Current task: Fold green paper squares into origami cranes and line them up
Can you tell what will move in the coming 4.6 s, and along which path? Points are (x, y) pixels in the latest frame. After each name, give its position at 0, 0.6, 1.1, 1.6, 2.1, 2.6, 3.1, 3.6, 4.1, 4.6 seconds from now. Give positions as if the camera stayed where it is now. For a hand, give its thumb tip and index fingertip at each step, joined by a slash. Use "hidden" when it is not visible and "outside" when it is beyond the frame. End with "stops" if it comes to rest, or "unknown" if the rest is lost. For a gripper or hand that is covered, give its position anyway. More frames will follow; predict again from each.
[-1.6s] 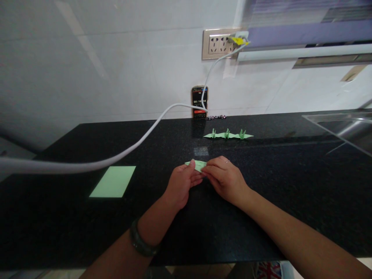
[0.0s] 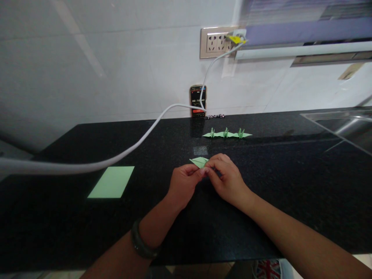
partly folded green paper crane: (200, 163) (201, 161) (203, 161) (202, 162) (201, 161) (202, 164) (203, 165) (206, 163) (209, 166) (206, 167)
left hand: (207, 170)/(207, 173) (204, 169)/(207, 174) (207, 170)/(208, 171) (208, 170)/(209, 173) (203, 168)/(206, 172) (201, 165)/(205, 169) (202, 167)/(203, 172) (200, 163)/(204, 170) (205, 172)/(206, 174) (201, 164)/(206, 171)
right hand: (209, 169)/(206, 172) (208, 169)/(206, 175) (210, 167)/(207, 173) (209, 168)/(207, 172) (207, 168)/(204, 173) (209, 163)/(205, 165) (204, 169)/(205, 173) (206, 166)/(208, 171) (209, 163)/(208, 168) (208, 163)/(205, 166)

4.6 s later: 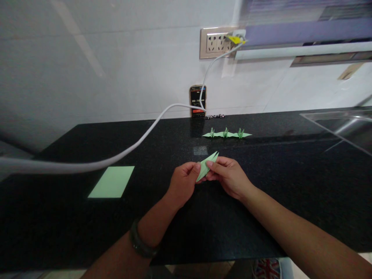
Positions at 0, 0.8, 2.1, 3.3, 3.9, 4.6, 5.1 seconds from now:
partly folded green paper crane: (206, 167) (205, 167) (201, 167) (203, 159) (206, 161) stops
left hand: (201, 164)/(206, 171) (202, 167)/(202, 169) (204, 168)/(204, 165) (201, 170)/(205, 164) (201, 169)/(208, 164) (207, 174)/(207, 167) (203, 168)/(206, 167)
right hand: (208, 163)/(205, 166) (209, 163)/(207, 159) (208, 166)/(208, 168) (206, 167)/(205, 170) stops

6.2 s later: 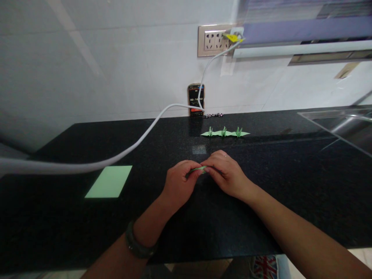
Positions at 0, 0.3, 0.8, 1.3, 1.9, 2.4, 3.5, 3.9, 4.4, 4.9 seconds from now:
partly folded green paper crane: (202, 169) (202, 168) (201, 169) (202, 170) (202, 170) (201, 171) (201, 160) (198, 167) stops
left hand: (202, 171)/(203, 169) (200, 168)/(201, 168) (202, 170)/(201, 166) (200, 170)/(202, 168) (199, 169)/(201, 168) (197, 168)/(203, 169) (203, 167)/(202, 162) (198, 163)/(199, 165) (200, 167)/(200, 158) (199, 167)/(202, 166)
right hand: (207, 170)/(200, 167) (208, 168)/(203, 166) (208, 169)/(201, 166) (206, 172)/(201, 167) (207, 169)/(202, 170) (207, 170)/(204, 171) (212, 159)/(208, 158) (207, 164)/(206, 164) (204, 167)/(205, 168) (205, 168)/(206, 170)

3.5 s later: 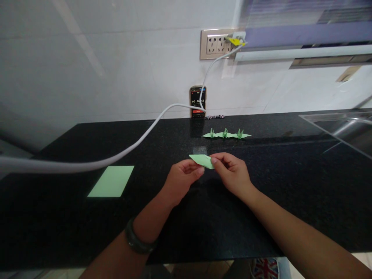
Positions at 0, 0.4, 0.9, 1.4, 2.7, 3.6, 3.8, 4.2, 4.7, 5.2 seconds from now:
right hand: (214, 161)/(209, 160) (208, 166)/(208, 165) (206, 168)/(207, 169) (207, 169)/(208, 171) (210, 164)/(207, 164) (207, 167)/(207, 166) (207, 168)/(207, 167) stops

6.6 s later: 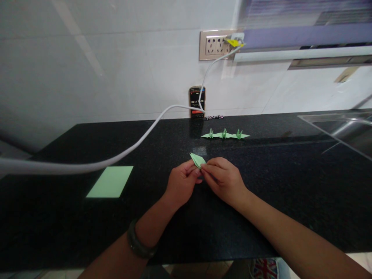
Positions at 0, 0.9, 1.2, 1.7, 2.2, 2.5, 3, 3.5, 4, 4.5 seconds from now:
left hand: (202, 170)/(205, 160) (202, 170)/(202, 159) (203, 170)/(203, 163) (200, 170)/(197, 171) (203, 168)/(202, 167) (196, 164)/(197, 165) (201, 168)/(202, 165) (201, 169)/(202, 167) stops
right hand: (206, 173)/(199, 168) (206, 172)/(199, 168) (206, 171)/(202, 170) (209, 167)/(207, 172) (206, 173)/(200, 168) (207, 174)/(201, 171) (206, 174)/(204, 171) (209, 171)/(204, 171) (209, 171)/(205, 171) (207, 169)/(205, 162)

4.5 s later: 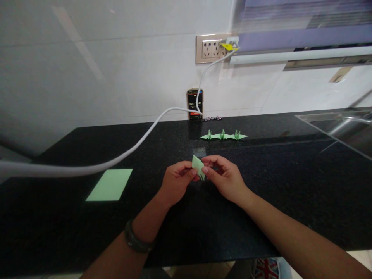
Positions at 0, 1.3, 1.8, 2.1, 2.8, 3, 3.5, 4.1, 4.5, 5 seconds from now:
partly folded green paper crane: (198, 167) (200, 169) (200, 170) (200, 173) (197, 170) (198, 171) (190, 166) (190, 166) (193, 168) (194, 168)
left hand: (199, 171)/(201, 168) (204, 174)/(203, 175) (204, 176)/(204, 175) (202, 176)/(201, 179) (199, 170)/(197, 176) (202, 172)/(202, 175) (194, 164)/(196, 169) (193, 164)/(194, 170) (197, 167)/(196, 175) (197, 168)/(195, 178)
right hand: (205, 169)/(203, 163) (204, 169)/(207, 171) (203, 170)/(207, 172) (203, 172)/(206, 174) (199, 177)/(201, 182) (199, 178)/(203, 184) (202, 169)/(201, 171) (201, 177)/(200, 180) (197, 175)/(201, 182) (196, 176)/(201, 184)

